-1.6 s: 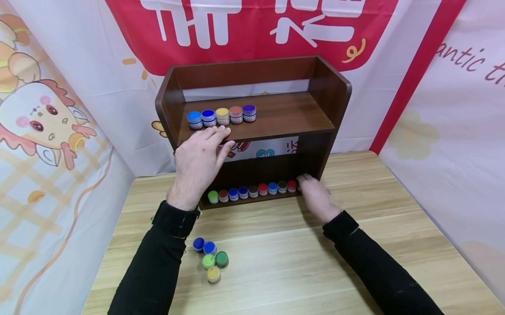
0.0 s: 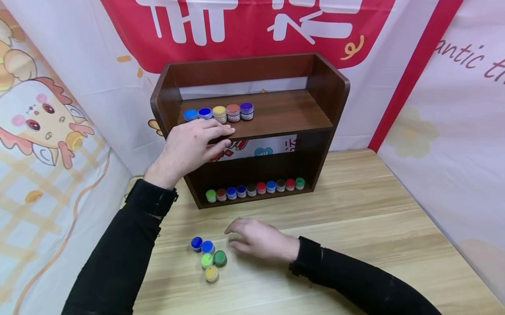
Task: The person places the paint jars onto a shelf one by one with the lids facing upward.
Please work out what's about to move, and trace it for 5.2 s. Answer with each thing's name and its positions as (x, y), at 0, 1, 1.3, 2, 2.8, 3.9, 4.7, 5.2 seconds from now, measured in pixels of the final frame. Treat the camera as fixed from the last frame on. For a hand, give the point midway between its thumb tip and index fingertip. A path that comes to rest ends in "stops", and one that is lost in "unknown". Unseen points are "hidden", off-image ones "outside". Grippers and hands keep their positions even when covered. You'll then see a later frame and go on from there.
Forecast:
green-lidded paint jar: (220, 259) (226, 250) (233, 240) (253, 227) (253, 226) (257, 223) (262, 181) (267, 148)
right hand: (224, 239) (219, 250) (227, 240) (248, 228) (245, 224) (250, 221) (255, 179) (260, 147)

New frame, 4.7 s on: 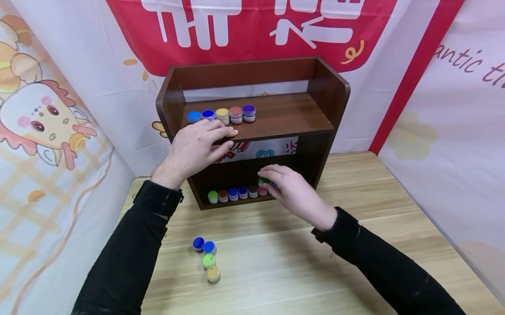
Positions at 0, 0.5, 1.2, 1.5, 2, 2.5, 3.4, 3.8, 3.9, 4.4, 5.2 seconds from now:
green-lidded paint jar: (264, 182) (269, 150) (268, 119) (268, 112) (265, 113) stops
right hand: (257, 180) (262, 148) (260, 118) (261, 111) (258, 111) (254, 110) (248, 140) (236, 175) (233, 184) (220, 221) (205, 254)

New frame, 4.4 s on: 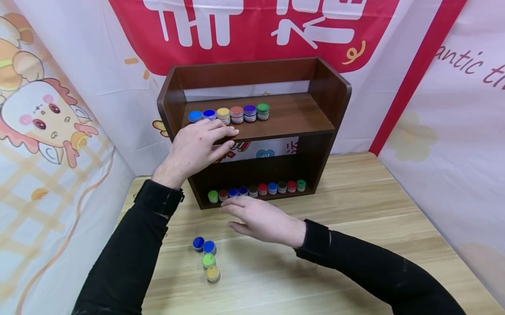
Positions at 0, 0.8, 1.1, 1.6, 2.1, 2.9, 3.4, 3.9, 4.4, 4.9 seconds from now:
blue-lidded paint jar: (209, 248) hidden hidden (214, 244) (222, 242) (226, 226) (236, 199) (253, 157) (269, 119) (282, 105)
right hand: (221, 219) (206, 250) (206, 251) (214, 246) (216, 244) (220, 226) (231, 201) (248, 159) (264, 121) (274, 107)

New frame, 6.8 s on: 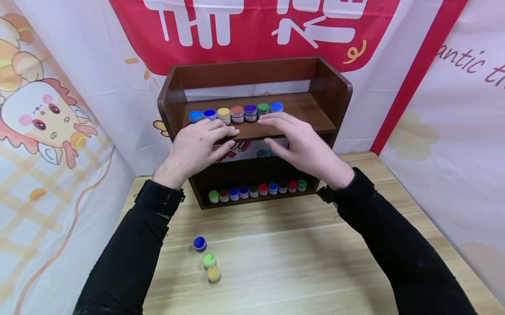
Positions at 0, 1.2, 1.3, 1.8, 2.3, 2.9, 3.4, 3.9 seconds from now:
yellow-lidded paint jar: (214, 274) (214, 274) (214, 274) (214, 274) (211, 275) (221, 268) (224, 261) (231, 233)
right hand: (257, 134) (215, 237) (213, 242) (207, 269) (206, 271) (216, 268) (218, 259) (225, 234)

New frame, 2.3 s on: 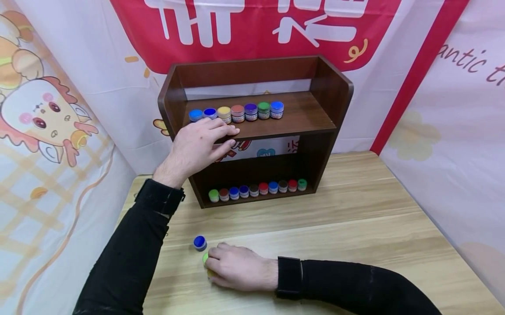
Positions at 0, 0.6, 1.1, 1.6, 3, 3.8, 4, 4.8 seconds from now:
yellow-lidded paint jar: (211, 274) (222, 267) (225, 260) (231, 232) (269, 129) (293, 104) (293, 107) (291, 108)
right hand: (206, 270) (216, 267) (218, 259) (225, 233) (262, 131) (285, 105) (286, 107) (282, 108)

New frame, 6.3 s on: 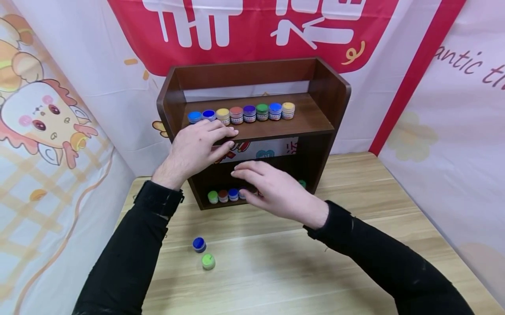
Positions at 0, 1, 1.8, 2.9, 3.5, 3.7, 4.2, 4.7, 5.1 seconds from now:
lime-green-lidded paint jar: (208, 262) (208, 262) hidden (246, 235) (251, 233) (252, 232) (252, 223) (254, 196) (258, 170)
right hand: (233, 184) (209, 241) (200, 262) (242, 236) (245, 235) (243, 235) (243, 224) (246, 198) (251, 171)

